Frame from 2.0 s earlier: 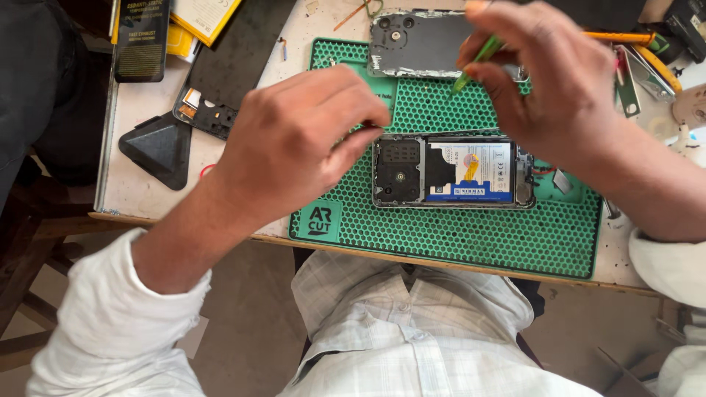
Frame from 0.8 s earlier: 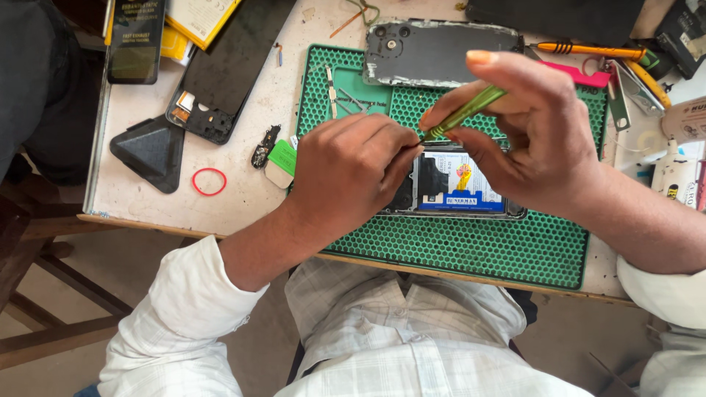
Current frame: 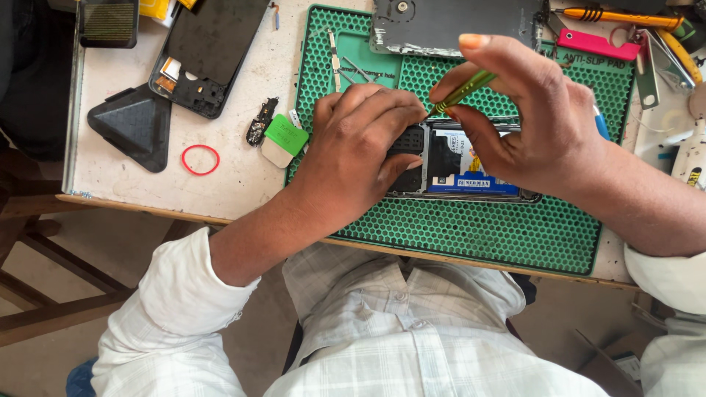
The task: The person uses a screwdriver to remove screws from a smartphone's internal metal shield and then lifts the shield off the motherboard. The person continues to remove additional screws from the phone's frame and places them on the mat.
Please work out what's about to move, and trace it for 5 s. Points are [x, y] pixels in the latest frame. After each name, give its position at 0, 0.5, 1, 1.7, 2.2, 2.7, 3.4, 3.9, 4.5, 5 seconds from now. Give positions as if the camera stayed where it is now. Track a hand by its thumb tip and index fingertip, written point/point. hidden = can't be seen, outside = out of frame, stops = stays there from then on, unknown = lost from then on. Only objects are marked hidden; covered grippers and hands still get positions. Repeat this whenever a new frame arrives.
green precision screwdriver: [463, 90] [471, 79] [461, 100] [457, 95] [457, 93] [455, 86] [441, 105] [441, 96] [435, 99] [430, 104]
left hand: [413, 166]/[420, 115] [415, 166]/[422, 117] [415, 166]/[423, 119] [419, 214]/[415, 82] [420, 213]/[414, 101] [418, 211]/[412, 106] [412, 208]/[421, 152] stops
right hand: [449, 100]/[473, 41] [455, 97]/[491, 30] [449, 111]/[467, 60] [436, 111]/[464, 62] [435, 113]/[463, 61] [423, 116]/[454, 49] [430, 122]/[435, 74] [418, 120]/[421, 68] [408, 124]/[415, 74] [423, 121]/[415, 79]

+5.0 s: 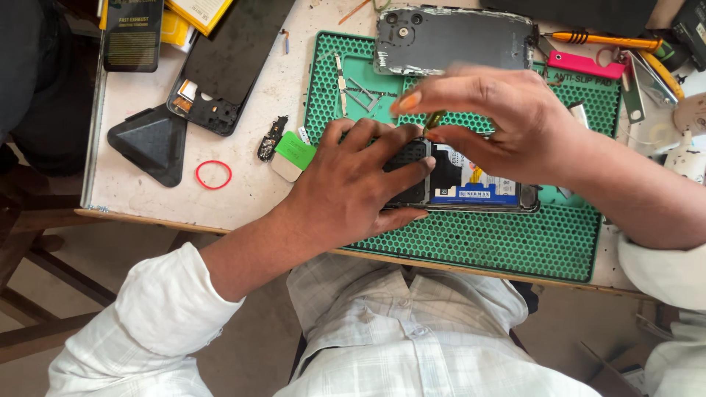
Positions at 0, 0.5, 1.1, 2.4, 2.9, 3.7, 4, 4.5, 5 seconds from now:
green precision screwdriver: [435, 119] [433, 126] [431, 127] [540, 34] [535, 38] [526, 49] [523, 55] stops
left hand: [418, 219]/[427, 164] [418, 221]/[425, 166] [418, 222]/[425, 166] [378, 122]/[376, 100] [359, 95]/[362, 93] [358, 101]/[359, 93] [373, 104]/[371, 110] [375, 107]/[363, 116] [390, 120]/[377, 120]
right hand: [428, 135]/[421, 96] [426, 140]/[429, 107] [432, 134]/[426, 103] [500, 76]/[567, 14] [505, 77]/[561, 21] [495, 81]/[545, 29] [496, 81]/[539, 35] [495, 77]/[535, 30] [494, 72]/[534, 17]

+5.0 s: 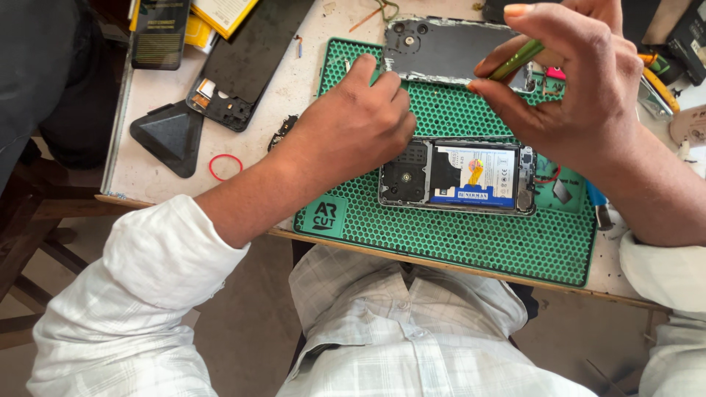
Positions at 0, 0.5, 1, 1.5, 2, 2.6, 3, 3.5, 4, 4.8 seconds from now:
green precision screwdriver: [515, 62] [509, 67] [495, 98] [491, 126] [480, 140] [438, 187] [448, 177] [425, 198] [407, 204] hidden
left hand: [391, 121]/[379, 121] [367, 103]/[357, 97] [386, 140]/[390, 129] [413, 153]/[408, 145] [419, 162]/[409, 156] [404, 194]/[394, 183] [403, 192]/[393, 184] [401, 206]/[397, 196] [399, 207]/[396, 193] [390, 212]/[390, 137]
right hand: [487, 77]/[519, 25] [482, 83]/[516, 26] [460, 121]/[514, 38] [446, 150]/[512, 63] [445, 161]/[498, 83] [420, 199]/[433, 143] [435, 185]/[444, 130] [420, 211]/[411, 169] [410, 210]/[399, 179] [401, 213]/[393, 180]

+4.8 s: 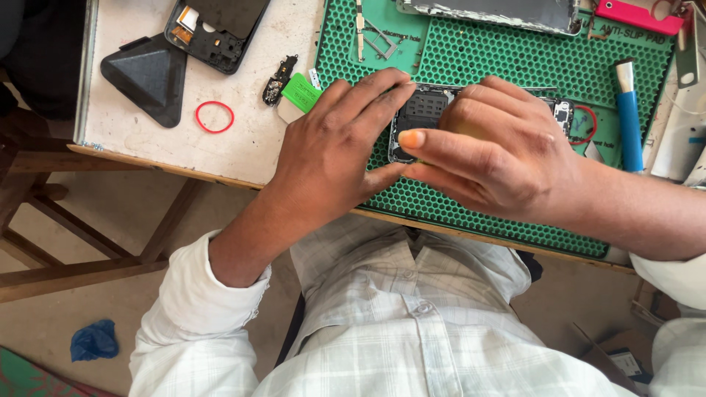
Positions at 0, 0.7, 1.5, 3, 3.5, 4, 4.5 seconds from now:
left hand: [401, 171]/[407, 84] [399, 168]/[407, 96] [400, 170]/[407, 98] [391, 117]/[389, 63] [412, 55]/[409, 48] [408, 48]/[404, 46] [413, 25]/[403, 15]
right hand: [415, 172]/[413, 131] [399, 183]/[388, 146] [408, 174]/[400, 144] [502, 75]/outside [502, 76]/outside [492, 84]/outside [489, 90]/outside

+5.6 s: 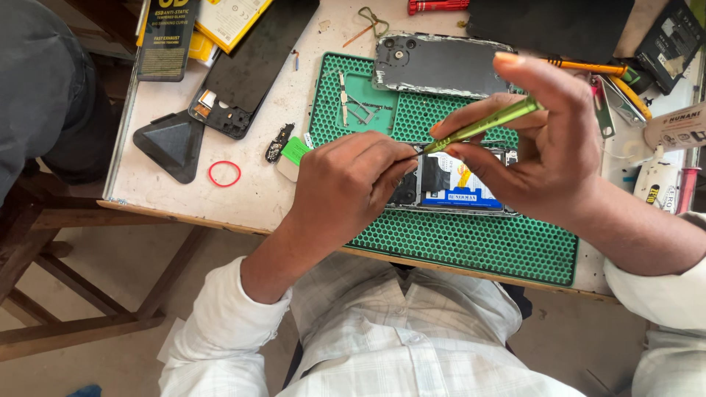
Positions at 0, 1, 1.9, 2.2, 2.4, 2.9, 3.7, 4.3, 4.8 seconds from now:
green precision screwdriver: [483, 125] [399, 125] [407, 114] [403, 123] [406, 120] [414, 128] [412, 128] [414, 127] [409, 119]
left hand: [414, 162]/[406, 154] [381, 168]/[372, 139] [385, 180]/[377, 142] [387, 181]/[377, 140] [387, 181]/[376, 136] [381, 164]/[370, 148] [380, 165]/[373, 153] [373, 162]/[363, 152] [359, 163]/[356, 139]
right hand: [450, 155]/[510, 66] [386, 139]/[381, 84] [396, 129]/[397, 73] [396, 134]/[389, 87] [393, 135]/[397, 81] [394, 147]/[406, 85] [401, 150]/[407, 82] [402, 142]/[408, 83] [402, 130]/[405, 81]

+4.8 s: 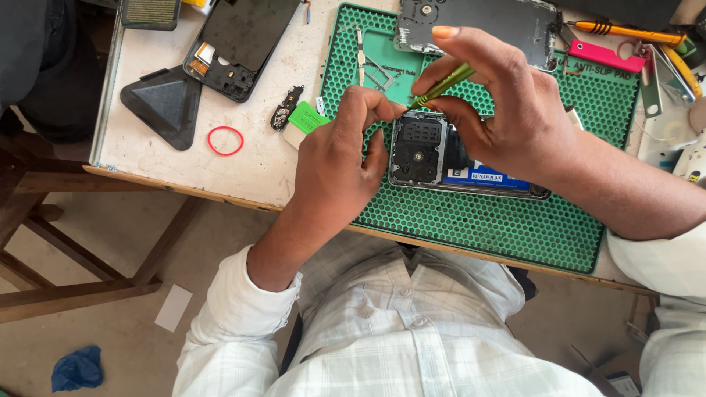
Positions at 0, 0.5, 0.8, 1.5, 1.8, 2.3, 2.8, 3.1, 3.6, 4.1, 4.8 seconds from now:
green precision screwdriver: [443, 85] [438, 88] [428, 97] [412, 94] [403, 89] [402, 86] [397, 99] [397, 98] [401, 98] [399, 93] [514, 45]
left hand: [378, 134]/[379, 107] [382, 137]/[382, 112] [395, 140]/[385, 97] [403, 192]/[371, 112] [401, 191]/[372, 126] [401, 190]/[396, 120] [401, 188]/[404, 137] [403, 188]/[408, 135] [401, 189]/[405, 133] [401, 189]/[405, 134] [400, 190]/[399, 136]
right hand: [431, 98]/[449, 36] [427, 105]/[441, 45] [414, 117]/[417, 56] [403, 114]/[394, 59] [387, 116]/[365, 54] [388, 114]/[368, 59] [391, 124]/[358, 79] [390, 123]/[361, 74] [387, 119]/[363, 74] [378, 116]/[364, 63] [475, 77]/outside

